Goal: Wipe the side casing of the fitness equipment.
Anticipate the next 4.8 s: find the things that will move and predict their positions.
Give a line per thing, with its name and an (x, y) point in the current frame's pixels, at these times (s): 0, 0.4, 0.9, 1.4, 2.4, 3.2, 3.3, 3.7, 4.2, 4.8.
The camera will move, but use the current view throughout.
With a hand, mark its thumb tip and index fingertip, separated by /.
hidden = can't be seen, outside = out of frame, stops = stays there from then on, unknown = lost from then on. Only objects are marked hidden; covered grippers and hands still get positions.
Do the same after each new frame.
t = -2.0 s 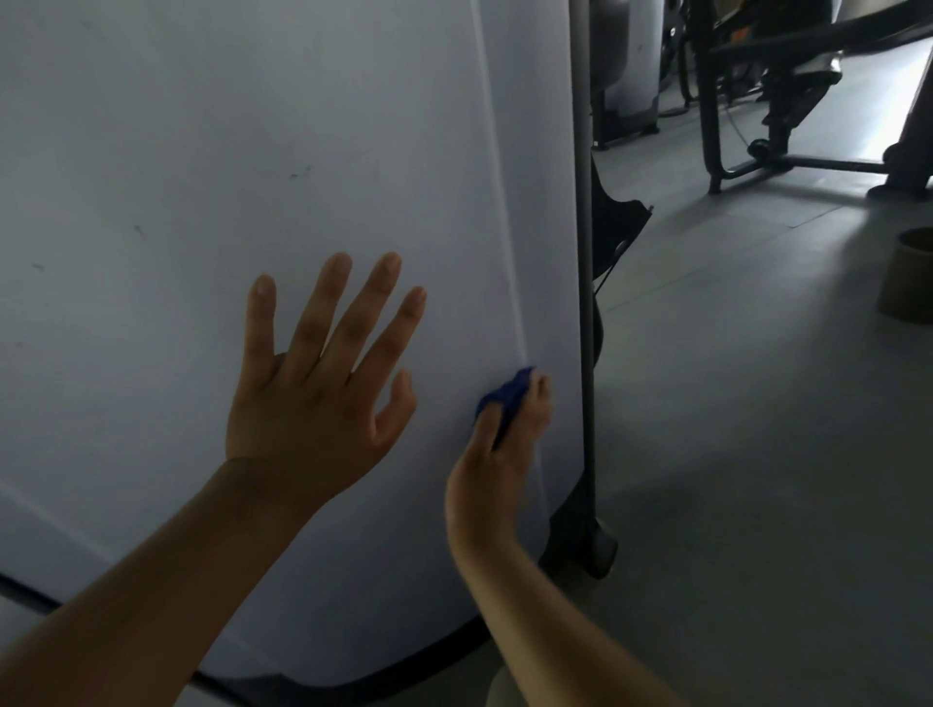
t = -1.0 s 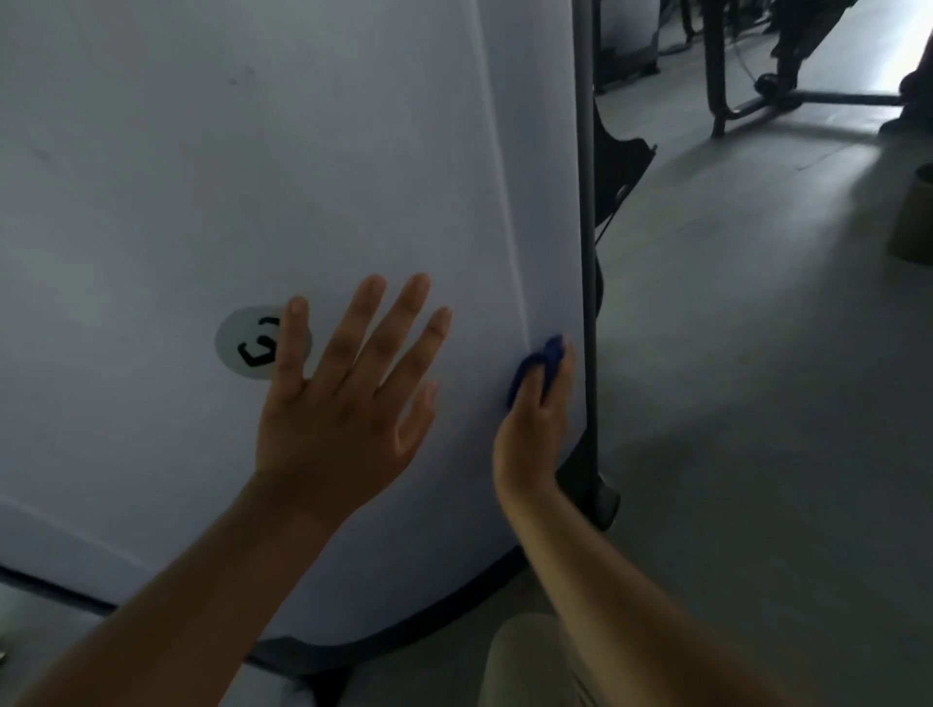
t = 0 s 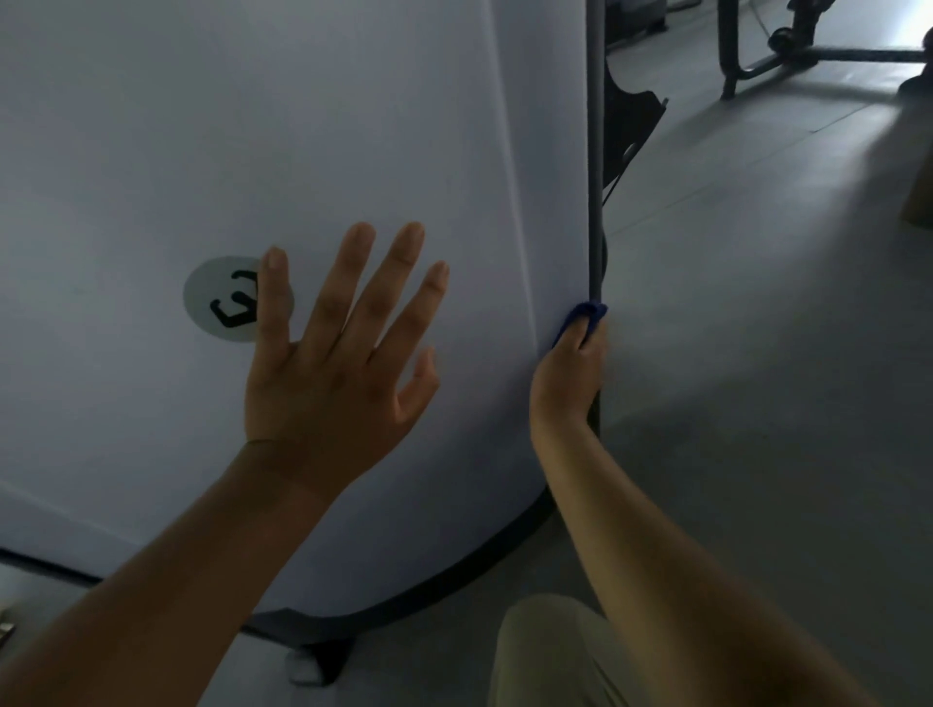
blue cleaning cloth: (585, 318) (581, 338) (569, 370) (558, 402) (585, 392) (592, 405) (594, 399) (584, 426) (593, 445) (574, 441)
left hand: (412, 338)/(417, 260) (431, 385)/(449, 320) (442, 399)/(450, 331) (453, 408)/(464, 344) (485, 453)/(508, 403) (486, 453)/(508, 404) (490, 457)/(510, 408) (507, 477)/(527, 426) stops
right hand: (587, 309)/(598, 308) (584, 328)/(600, 327) (570, 365)/(593, 360) (557, 396)/(584, 382) (587, 383)/(599, 380) (595, 395)/(602, 394) (593, 391)/(602, 388) (584, 429)/(594, 416) (595, 442)/(592, 436) (576, 445)/(590, 425)

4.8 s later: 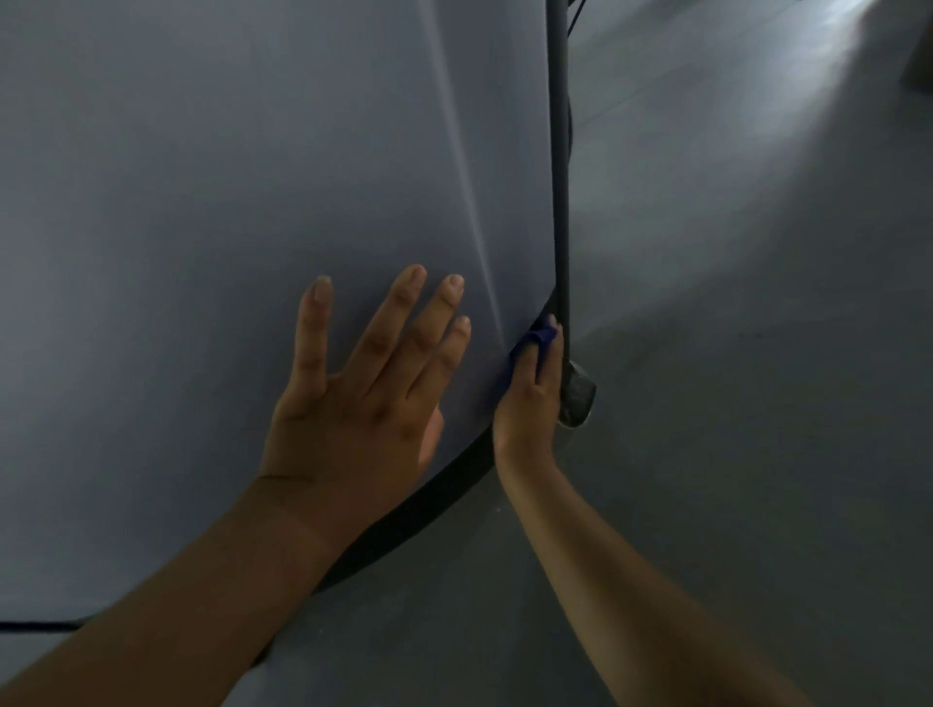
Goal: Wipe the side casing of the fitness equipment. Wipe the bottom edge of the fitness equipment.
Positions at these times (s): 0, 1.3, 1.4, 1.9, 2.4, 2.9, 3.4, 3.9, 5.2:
blue cleaning cloth: (535, 344) (522, 395) (506, 382) (510, 429) (360, 478) (280, 572) (180, 690) (67, 684) (118, 631)
left hand: (425, 385)/(453, 308) (399, 428)/(426, 349) (402, 428)/(429, 349) (383, 441)/(408, 363) (278, 555)/(291, 487) (105, 645)/(105, 576) outside/(128, 656) (88, 698)/(32, 662) (137, 626)/(108, 633)
right hand: (537, 348)/(555, 322) (516, 397)/(536, 385) (499, 385)/(525, 360) (501, 422)/(524, 404) (360, 491)/(376, 432) (299, 561)/(230, 585) (195, 705)/(109, 639) outside (222, 652)/(205, 651)

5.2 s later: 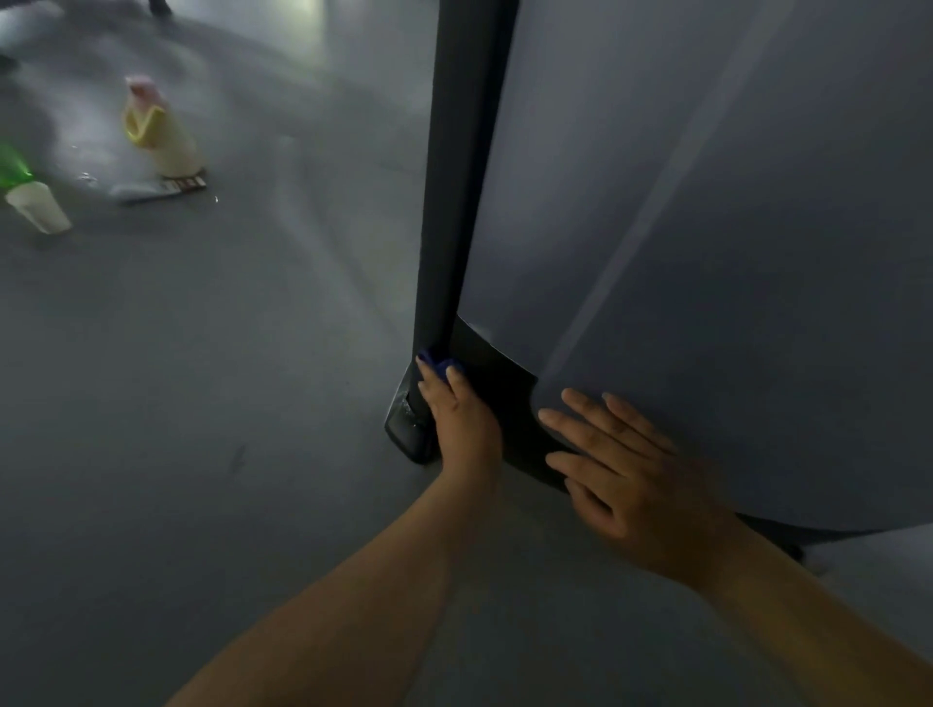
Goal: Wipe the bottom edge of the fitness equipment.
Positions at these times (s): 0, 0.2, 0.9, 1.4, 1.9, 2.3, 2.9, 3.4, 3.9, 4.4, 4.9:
blue cleaning cloth: (439, 364) (439, 364) (506, 346) (474, 407) (496, 439) (601, 475) hidden hidden hidden hidden hidden
left hand: (458, 377)/(426, 356) (447, 370)/(413, 354) (536, 371)/(499, 324) (491, 411)/(449, 385) (514, 438)/(473, 431) (627, 489)/(601, 471) (558, 483)/(604, 432) (532, 449)/(585, 415) (506, 430)/(569, 405) (518, 461)/(575, 422) (575, 484)/(652, 466)
right hand: (574, 475)/(557, 460) (573, 480)/(556, 465) (577, 490)/(562, 470) (617, 487)/(610, 484) (648, 479)/(631, 464) (640, 513)/(628, 456) (632, 502)/(598, 480) (611, 498)/(573, 473) (560, 471)/(540, 441) (640, 519)/(599, 497) (649, 540)/(626, 510)

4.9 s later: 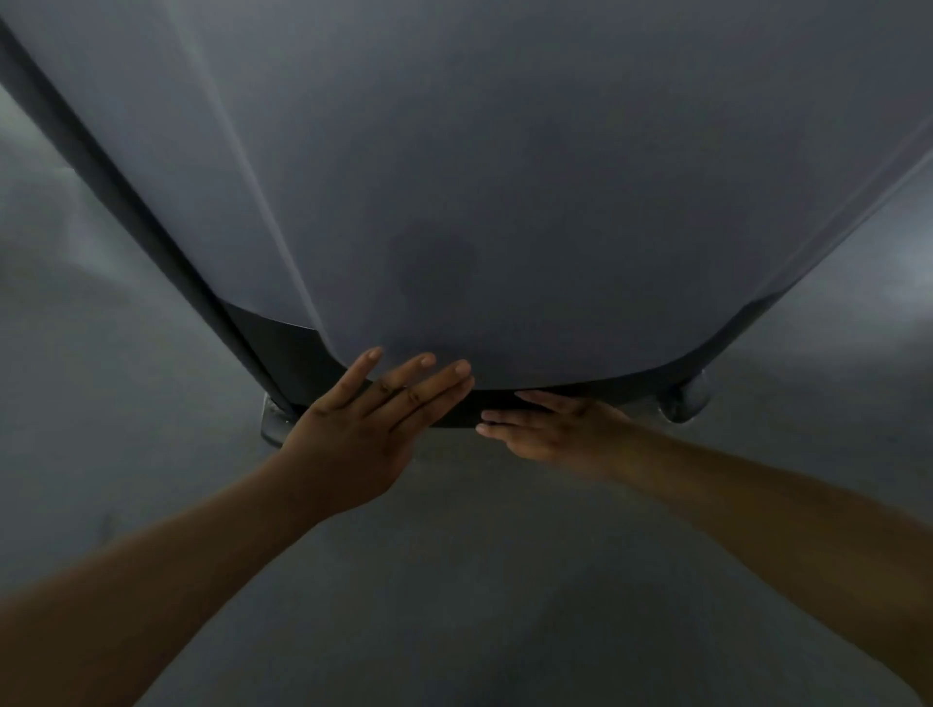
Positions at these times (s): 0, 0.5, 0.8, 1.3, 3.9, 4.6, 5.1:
blue cleaning cloth: hidden (527, 412) (602, 397) (666, 383) hidden (687, 392) (693, 405)
left hand: (405, 419)/(453, 374) (406, 422)/(462, 382) (485, 413)/(552, 376) (578, 401)/(628, 340) unknown
right hand: (521, 439)/(487, 421) (561, 417)/(525, 408) (614, 414)/(609, 368) (654, 382)/(690, 377) (706, 357)/(693, 344) (658, 419)/(688, 385) (685, 427)/(683, 398)

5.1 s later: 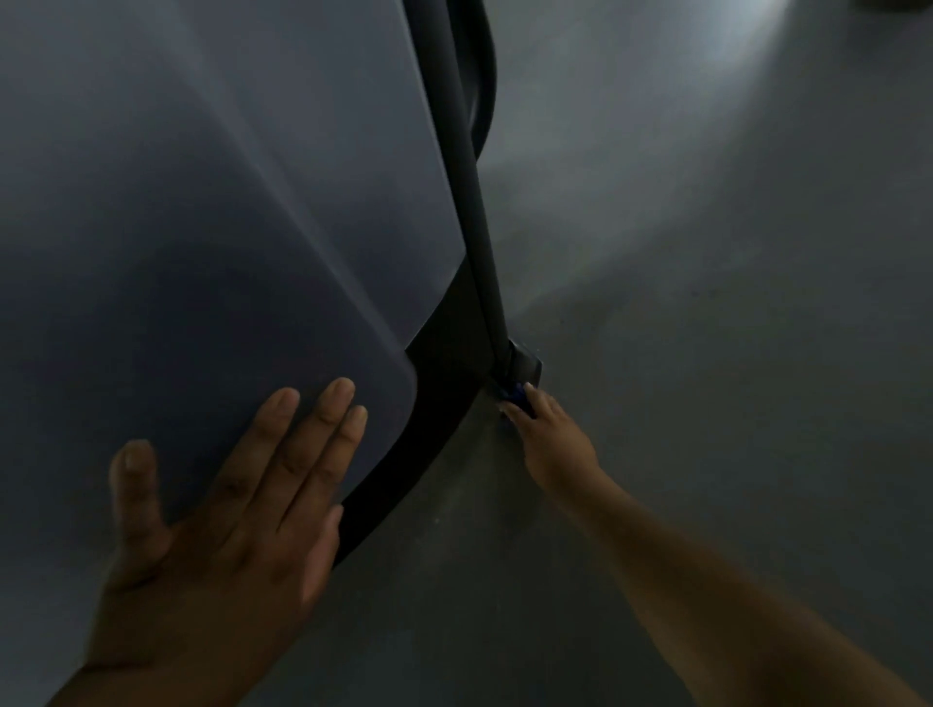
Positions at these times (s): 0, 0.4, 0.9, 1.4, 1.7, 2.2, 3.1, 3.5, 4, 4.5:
blue cleaning cloth: (518, 396) (499, 264) (483, 193) (477, 155) (483, 163) outside outside hidden hidden hidden
left hand: (325, 492)/(336, 397) (320, 496)/(323, 394) (122, 248)/outside (115, 183)/outside (105, 177)/outside unknown
right hand: (521, 425)/(507, 393) (496, 277)/(483, 264) (492, 203)/(468, 184) (479, 160)/(462, 139) (481, 159)/(462, 145) outside outside unknown

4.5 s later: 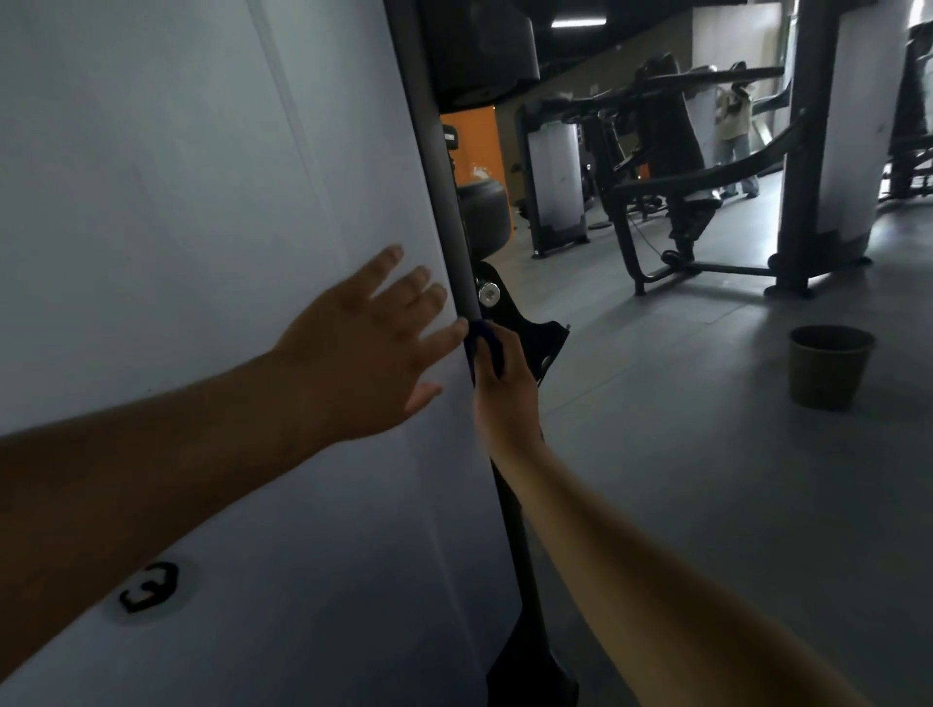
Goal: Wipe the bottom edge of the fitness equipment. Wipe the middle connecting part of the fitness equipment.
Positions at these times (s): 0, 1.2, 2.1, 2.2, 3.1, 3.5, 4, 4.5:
blue cleaning cloth: (485, 341) (453, 182) (454, 208) (459, 230) (447, 166) outside outside outside
left hand: (446, 382)/(470, 301) (394, 220)/(410, 135) (394, 224)/(407, 137) (396, 227)/(406, 139) (387, 145)/(390, 82) outside outside outside
right hand: (482, 339)/(477, 324) (441, 189)/(454, 169) (443, 212)/(451, 194) (450, 234)/(455, 217) (441, 155)/(437, 159) outside outside outside

